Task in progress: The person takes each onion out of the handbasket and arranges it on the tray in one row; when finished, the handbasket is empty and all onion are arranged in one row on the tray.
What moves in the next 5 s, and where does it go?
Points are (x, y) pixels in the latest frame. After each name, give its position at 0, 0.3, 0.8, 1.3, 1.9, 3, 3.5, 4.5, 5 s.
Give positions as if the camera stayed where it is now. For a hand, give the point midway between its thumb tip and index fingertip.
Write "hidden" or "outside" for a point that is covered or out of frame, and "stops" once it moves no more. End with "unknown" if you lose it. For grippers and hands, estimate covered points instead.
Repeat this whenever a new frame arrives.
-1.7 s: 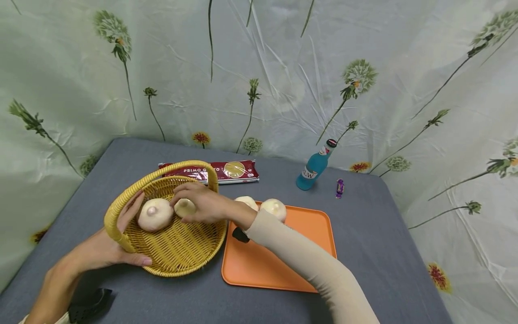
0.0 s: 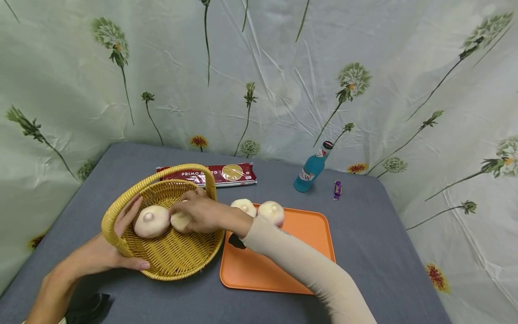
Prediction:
white and purple onion: (184, 220) (184, 219) (185, 224) (189, 227) (196, 229) (228, 221) (238, 221) (262, 214) (277, 207)
right hand: (173, 223) (172, 224) (173, 229) (179, 232) (185, 234) (219, 226) (231, 226) (257, 216) (273, 208)

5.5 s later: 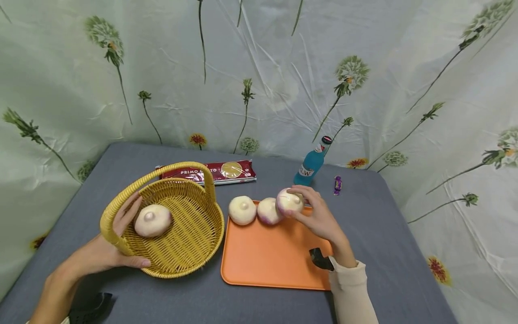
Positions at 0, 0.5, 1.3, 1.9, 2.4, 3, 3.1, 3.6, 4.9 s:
white and purple onion: (289, 203) (296, 204) (299, 211) stops
right hand: (285, 203) (290, 203) (294, 208) (292, 212) (293, 213) (293, 212) (292, 213) (292, 210) (270, 208)

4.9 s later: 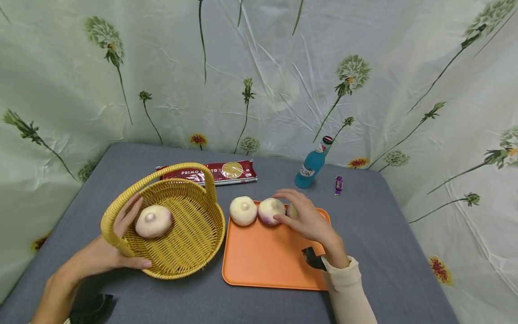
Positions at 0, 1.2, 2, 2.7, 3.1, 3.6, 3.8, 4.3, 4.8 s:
right hand: (271, 208) (244, 215) (225, 220) (207, 227) (194, 230) (180, 226) (175, 225) (161, 222) (153, 218)

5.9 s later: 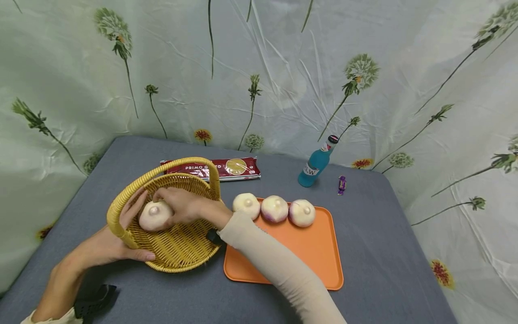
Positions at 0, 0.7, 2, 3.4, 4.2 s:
pale pinkish onion: (156, 216) (156, 217) (164, 222) (216, 209) (251, 206)
right hand: (153, 216) (154, 216) (165, 219) (219, 209) (254, 207)

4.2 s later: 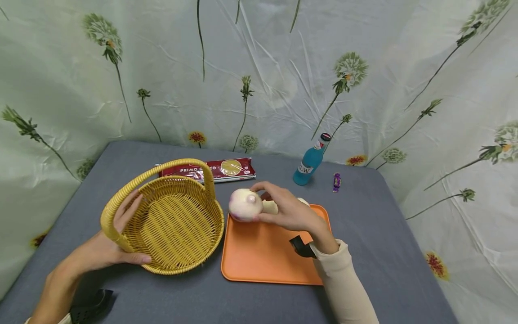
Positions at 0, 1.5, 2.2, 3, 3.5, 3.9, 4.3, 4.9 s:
pale pinkish onion: (245, 205) (316, 204) (330, 212) (324, 214) stops
left hand: (141, 228) (141, 228) (141, 229) (141, 229) (116, 228) (92, 202) (83, 201) (79, 204)
right hand: (248, 206) (319, 206) (333, 213) (327, 215) (337, 213) (362, 204) (381, 203) (379, 215)

